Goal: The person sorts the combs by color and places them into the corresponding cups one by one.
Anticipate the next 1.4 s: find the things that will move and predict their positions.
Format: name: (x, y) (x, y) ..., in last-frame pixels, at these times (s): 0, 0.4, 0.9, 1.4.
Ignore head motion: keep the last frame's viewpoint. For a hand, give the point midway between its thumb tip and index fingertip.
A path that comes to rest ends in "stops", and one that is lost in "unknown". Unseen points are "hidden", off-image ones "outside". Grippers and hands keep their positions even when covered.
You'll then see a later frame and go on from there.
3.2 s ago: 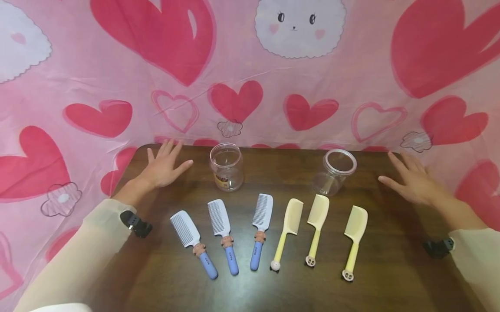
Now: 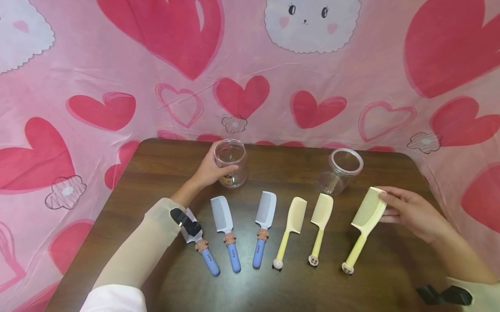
yellow comb: (365, 232) (356, 202) (334, 168) (310, 141)
right hand: (381, 195) (384, 170) (368, 136) (344, 106)

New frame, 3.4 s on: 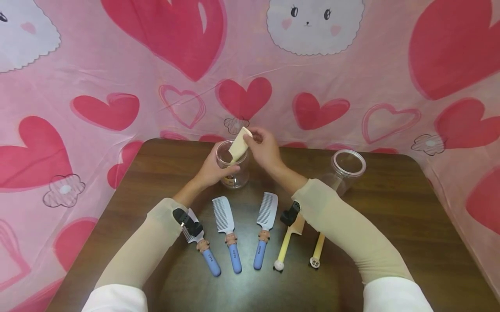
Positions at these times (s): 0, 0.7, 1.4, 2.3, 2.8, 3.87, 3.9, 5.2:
yellow comb: (322, 236) (322, 236) (322, 236) (322, 236) (323, 230) (327, 238) (328, 239) (335, 222)
right hand: (244, 132) (255, 135) (284, 168) (327, 208) (327, 211) (335, 212) (335, 212) (350, 187)

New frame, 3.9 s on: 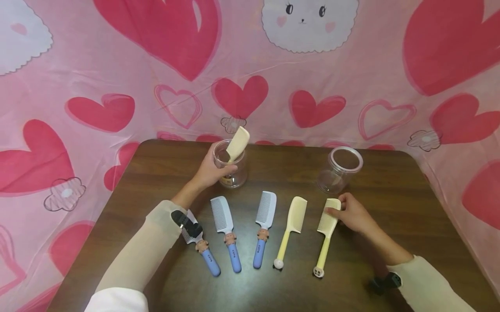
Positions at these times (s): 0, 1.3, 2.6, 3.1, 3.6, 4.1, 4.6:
yellow comb: (327, 236) (334, 219) (294, 137) (268, 125) (248, 126) (237, 135) (233, 141)
right hand: (334, 209) (348, 184) (330, 104) (299, 91) (271, 91) (249, 103) (242, 110)

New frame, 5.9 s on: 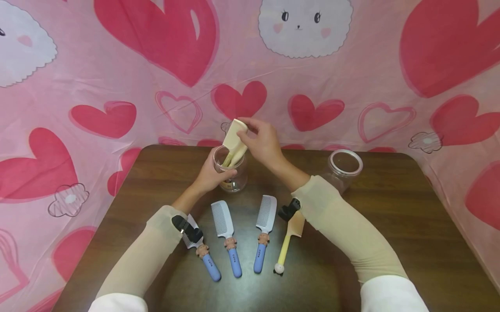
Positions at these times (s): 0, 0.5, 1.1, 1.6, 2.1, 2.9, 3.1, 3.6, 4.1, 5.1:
yellow comb: (288, 235) (288, 235) (288, 235) (288, 235) (288, 235) (289, 235) (291, 235) (292, 234) (294, 232) (295, 196)
right hand: (237, 125) (240, 127) (259, 152) (284, 181) (294, 201) (298, 211) (300, 212) (304, 214) (310, 207) (321, 167)

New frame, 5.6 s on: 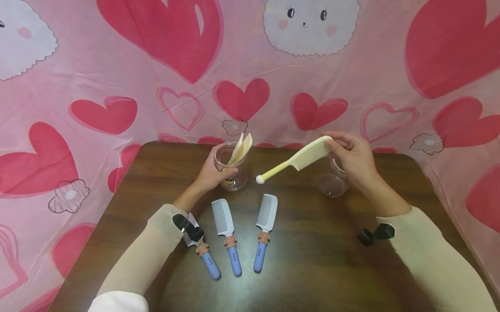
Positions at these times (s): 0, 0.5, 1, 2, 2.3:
yellow comb: (290, 162) (283, 144) (277, 137) (243, 142) (243, 146)
right hand: (324, 137) (319, 120) (314, 114) (260, 109) (253, 112)

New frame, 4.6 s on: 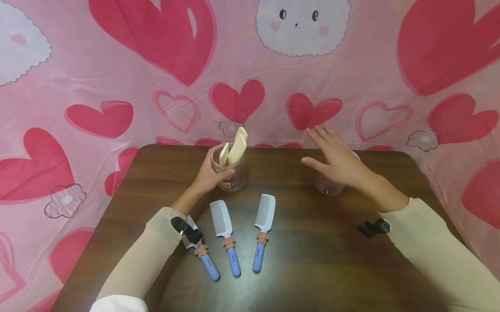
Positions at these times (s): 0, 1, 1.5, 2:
left hand: (227, 158) (227, 158) (227, 158) (217, 158)
right hand: (307, 145) (347, 160) (344, 163) (343, 163)

